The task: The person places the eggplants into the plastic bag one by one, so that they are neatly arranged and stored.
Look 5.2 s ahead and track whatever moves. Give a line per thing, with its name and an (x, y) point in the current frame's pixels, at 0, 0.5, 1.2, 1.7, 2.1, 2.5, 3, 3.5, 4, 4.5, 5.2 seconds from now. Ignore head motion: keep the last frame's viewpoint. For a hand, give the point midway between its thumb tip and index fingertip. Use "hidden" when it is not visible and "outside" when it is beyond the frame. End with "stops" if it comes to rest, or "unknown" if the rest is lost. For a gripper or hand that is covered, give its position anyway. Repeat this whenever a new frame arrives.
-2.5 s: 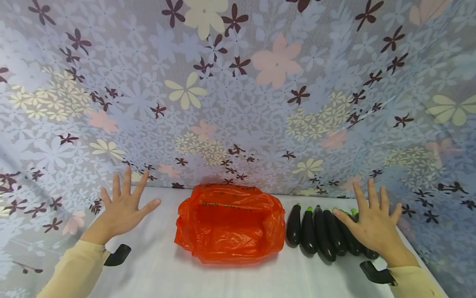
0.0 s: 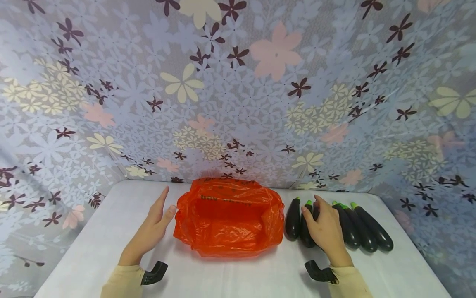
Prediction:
dark purple eggplant with green stem: (293, 219) (293, 219) (293, 219) (293, 217) (293, 217) (292, 215) (295, 213) (298, 209) stops
left hand: (179, 196) (185, 199) (190, 204) (192, 210) (192, 214) stops
right hand: (315, 200) (305, 206) (299, 210) (298, 211) (298, 211) (300, 211) (304, 208) (307, 204) stops

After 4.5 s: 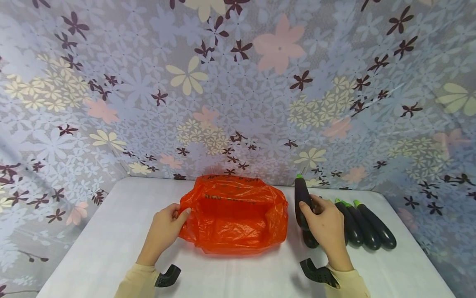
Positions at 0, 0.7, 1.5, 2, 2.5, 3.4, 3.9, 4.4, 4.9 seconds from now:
dark purple eggplant with green stem: (303, 203) (300, 203) (280, 210) (264, 216) (248, 225) (230, 236) (225, 229) (221, 224) (218, 221)
right hand: (310, 197) (308, 198) (287, 205) (271, 212) (255, 222) (236, 230) (232, 222) (229, 217) (227, 215)

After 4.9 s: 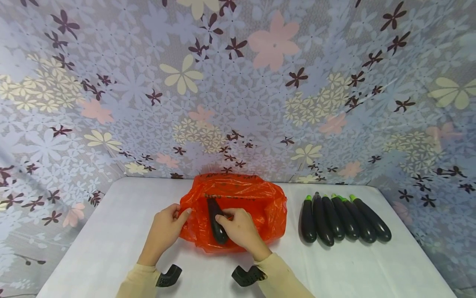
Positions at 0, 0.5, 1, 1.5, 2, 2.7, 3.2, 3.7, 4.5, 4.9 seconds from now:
right hand: (225, 212) (223, 211) (223, 210) (225, 212) (225, 213) (230, 207) (234, 210) (249, 209) (295, 205) (307, 203)

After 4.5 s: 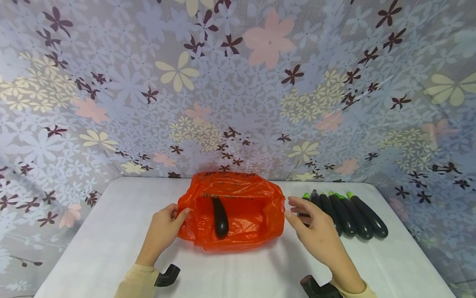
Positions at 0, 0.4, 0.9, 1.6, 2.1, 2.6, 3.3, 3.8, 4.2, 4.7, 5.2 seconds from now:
right hand: (292, 202) (304, 201) (311, 207) (311, 213) (309, 216) (309, 220) (306, 221) (308, 220) (309, 216) (311, 211) (309, 209)

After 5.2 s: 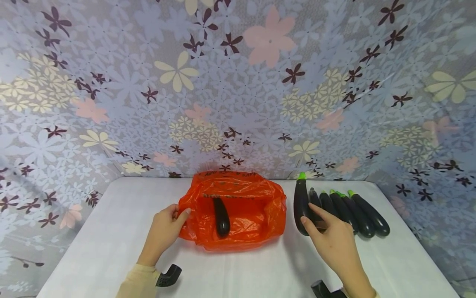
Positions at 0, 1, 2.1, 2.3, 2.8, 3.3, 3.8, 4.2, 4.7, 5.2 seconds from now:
dark purple eggplant with green stem: (301, 205) (278, 215) (248, 230) (246, 229) (242, 233) (238, 224) (236, 220) stops
right hand: (310, 209) (286, 222) (258, 235) (255, 234) (251, 237) (246, 226) (242, 220) stops

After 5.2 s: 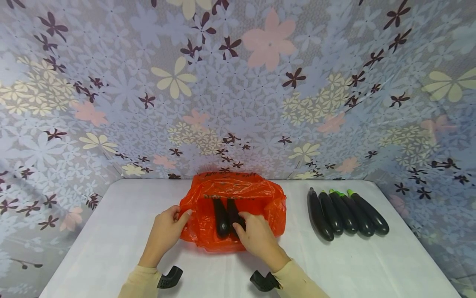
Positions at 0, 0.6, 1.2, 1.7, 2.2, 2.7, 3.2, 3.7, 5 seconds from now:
dark purple eggplant with green stem: (235, 217) (244, 218) (248, 220) stops
right hand: (242, 218) (241, 217) (252, 218) (272, 213) (290, 210) (306, 203) (317, 200) (323, 201) (324, 214)

